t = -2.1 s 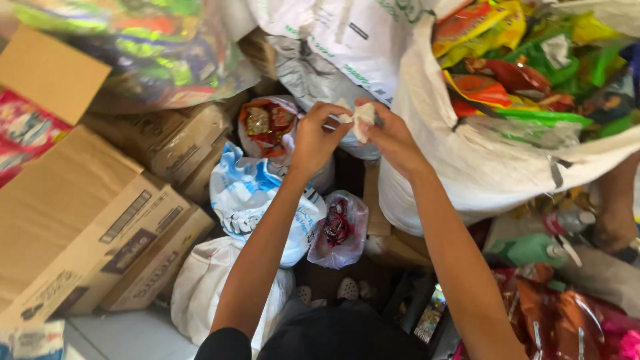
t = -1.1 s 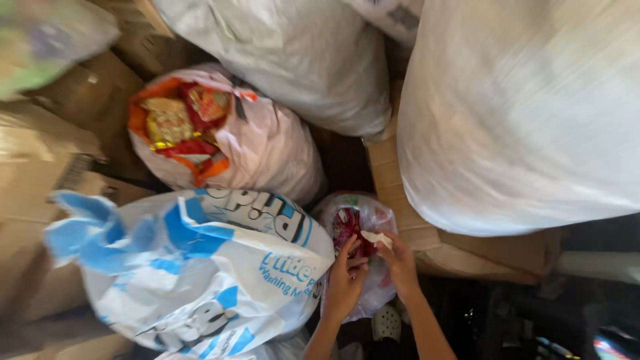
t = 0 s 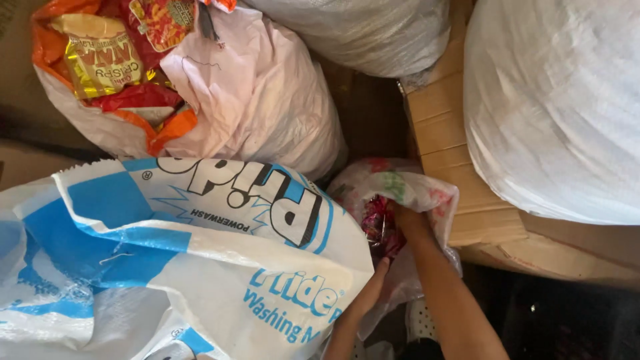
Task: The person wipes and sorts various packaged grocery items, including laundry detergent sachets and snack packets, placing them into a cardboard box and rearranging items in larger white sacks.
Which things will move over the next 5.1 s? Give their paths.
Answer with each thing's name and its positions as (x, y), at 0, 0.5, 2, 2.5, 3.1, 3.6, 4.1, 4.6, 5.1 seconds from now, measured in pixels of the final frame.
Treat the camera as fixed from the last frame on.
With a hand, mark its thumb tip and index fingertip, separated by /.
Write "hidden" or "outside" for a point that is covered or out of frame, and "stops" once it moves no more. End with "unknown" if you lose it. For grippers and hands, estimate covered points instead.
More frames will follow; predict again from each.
red Surf sachet with silver back: (379, 228) (390, 258) hidden hidden hidden hidden hidden hidden hidden
left hand: (374, 247)/(369, 250) (364, 260)/(358, 252) unknown
right hand: (393, 196)/(394, 201) (413, 268)/(415, 266) unknown

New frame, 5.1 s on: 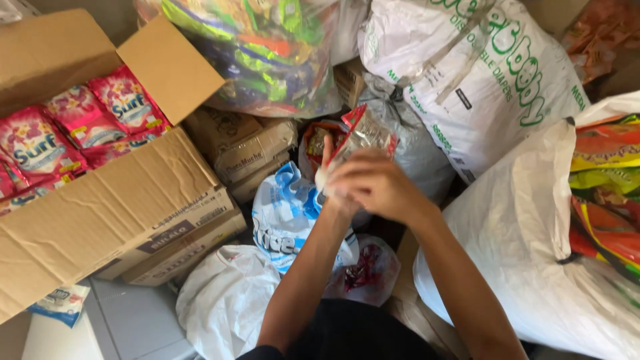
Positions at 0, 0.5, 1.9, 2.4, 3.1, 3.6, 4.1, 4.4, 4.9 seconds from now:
crumpled white tissue: (322, 180) (382, 151) (365, 143) (354, 159) (338, 180) (356, 150) (338, 193) (342, 185) (369, 144)
red Surf sachet with silver back: (360, 145) (358, 171) (371, 178) (354, 170) (338, 157) (335, 166) (348, 166) (352, 165) (367, 165)
left hand: (327, 138)/(363, 128) (336, 149)/(366, 133) (340, 156)/(367, 160) (313, 153)/(344, 155) (299, 129)/(352, 128) (307, 144)/(341, 131) (327, 150)/(353, 135) (319, 136)/(356, 138) (340, 145)/(371, 146)
right hand: (342, 183)/(331, 181) (386, 158)/(381, 154) (371, 152)/(364, 148) (361, 176)/(354, 168) (350, 187)/(347, 186) (364, 157)/(360, 159) (347, 201)/(346, 204) (351, 194)/(348, 197) (371, 151)/(366, 150)

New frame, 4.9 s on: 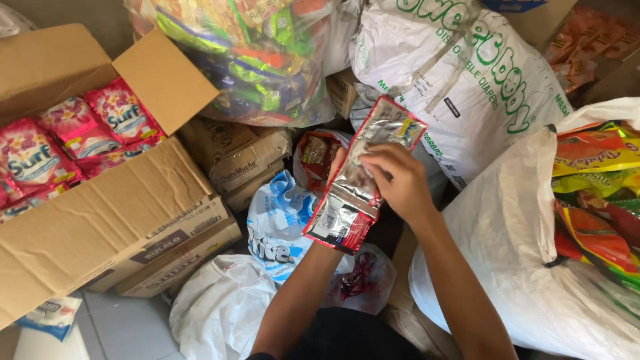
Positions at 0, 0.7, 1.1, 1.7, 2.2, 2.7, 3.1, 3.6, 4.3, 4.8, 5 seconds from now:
crumpled white tissue: (362, 155) (344, 159) (390, 152) (371, 134) (335, 173) (346, 143) (351, 132) (358, 155) (368, 187) (372, 184) (368, 175)
red Surf sachet with silver back: (362, 176) (360, 184) (382, 187) (380, 211) (362, 189) (360, 205) (355, 196) (344, 189) (352, 195) stops
left hand: (335, 157)/(365, 158) (365, 165)/(376, 148) (389, 186)/(378, 142) (359, 162)/(369, 147) (336, 147)/(343, 129) (332, 161)/(341, 155) (329, 161)/(338, 154) (319, 146)/(338, 141) (348, 165)/(352, 135) (351, 153)/(350, 138) (338, 162)/(336, 149)
right hand: (364, 162)/(359, 161) (352, 172)/(346, 173) (389, 164)/(390, 158) (376, 144)/(369, 140) (340, 183)/(336, 181) (354, 148)/(344, 149) (358, 143)/(349, 142) (340, 192)/(338, 196) (374, 192)/(370, 194) (377, 193)/(375, 192) (380, 176)/(373, 176)

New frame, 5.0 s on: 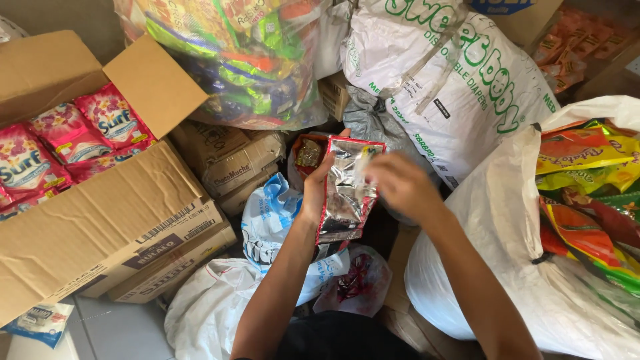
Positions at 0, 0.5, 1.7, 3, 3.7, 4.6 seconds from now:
crumpled white tissue: (362, 172) (353, 159) (332, 202) (341, 154) (347, 135) (366, 146)
red Surf sachet with silver back: (348, 191) (357, 195) (324, 164) (343, 205) (350, 211) (344, 206)
left hand: (332, 159)/(330, 146) (353, 147)/(357, 127) (310, 146)/(313, 118) (314, 136)/(337, 130) (324, 140)/(346, 139) (340, 129)/(363, 121)
right hand: (374, 173)/(367, 173) (360, 166)/(353, 163) (330, 207)/(319, 180) (338, 156)/(328, 149) (353, 139)/(338, 134) (369, 141)/(356, 139)

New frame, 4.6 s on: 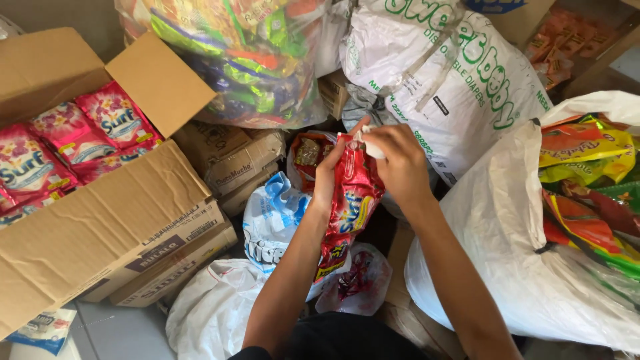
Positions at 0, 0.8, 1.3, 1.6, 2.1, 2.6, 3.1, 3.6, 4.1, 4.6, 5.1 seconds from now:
crumpled white tissue: (371, 143) (381, 147) (379, 187) (365, 194) (350, 179) (361, 158) (401, 131) (352, 158) (317, 177) (290, 192) (308, 139)
red Surf sachet with silver back: (350, 203) (341, 200) (343, 191) (343, 191) (345, 200) (354, 208) (343, 199) (336, 150) (336, 174) (330, 168) (321, 171)
left hand: (346, 127)/(367, 119) (324, 132)/(349, 112) (316, 132)/(340, 109) (322, 129)/(345, 103) (336, 136)/(357, 111) (329, 136)/(359, 136) (301, 146)/(335, 113) (316, 142)/(351, 136) (315, 148)/(348, 141) (296, 156)/(331, 149) (250, 189)/(285, 186)
right hand: (374, 139)/(362, 136) (384, 145)/(372, 140) (377, 179)/(367, 179) (362, 185)/(352, 184) (345, 173)/(333, 173) (355, 159)/(341, 147) (398, 132)/(379, 116) (319, 160)/(307, 157) (338, 160)/(320, 157) (300, 189)/(291, 194) (317, 141)/(304, 138)

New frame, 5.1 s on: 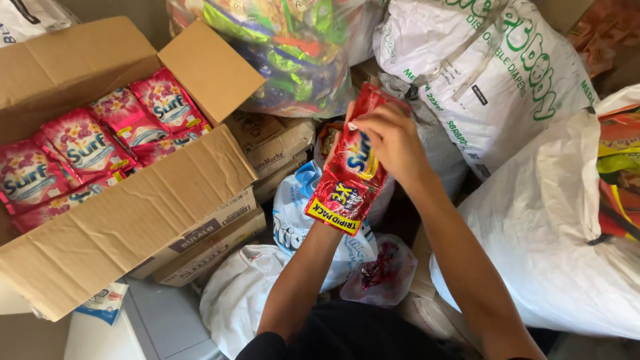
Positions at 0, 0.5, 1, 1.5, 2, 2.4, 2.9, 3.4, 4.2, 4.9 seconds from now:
crumpled white tissue: (353, 126) (362, 138) (372, 150) (377, 154) (381, 158) (384, 161) hidden hidden (375, 178) (401, 138)
red Surf sachet with silver back: (357, 160) (337, 162) (357, 160) (384, 160) (412, 164) (409, 162) (410, 167) (432, 131) (407, 135) (407, 164)
left hand: (286, 177)/(321, 174) (276, 175)/(315, 174) (319, 142)/(364, 141) (355, 134)/(399, 133) (371, 161)/(408, 140) (366, 153)/(406, 139) (367, 145)/(408, 136) (370, 144)/(413, 137) (375, 151)/(385, 137) (381, 147)/(406, 146)
right hand: (361, 128)/(350, 124) (328, 187)/(312, 189) (381, 155)/(371, 151) (406, 185)/(393, 186) (432, 145)/(424, 139) (393, 162)/(386, 161) (479, 131)/(455, 139) (474, 80)/(475, 86) (384, 179)/(379, 180) (411, 142)/(401, 137)

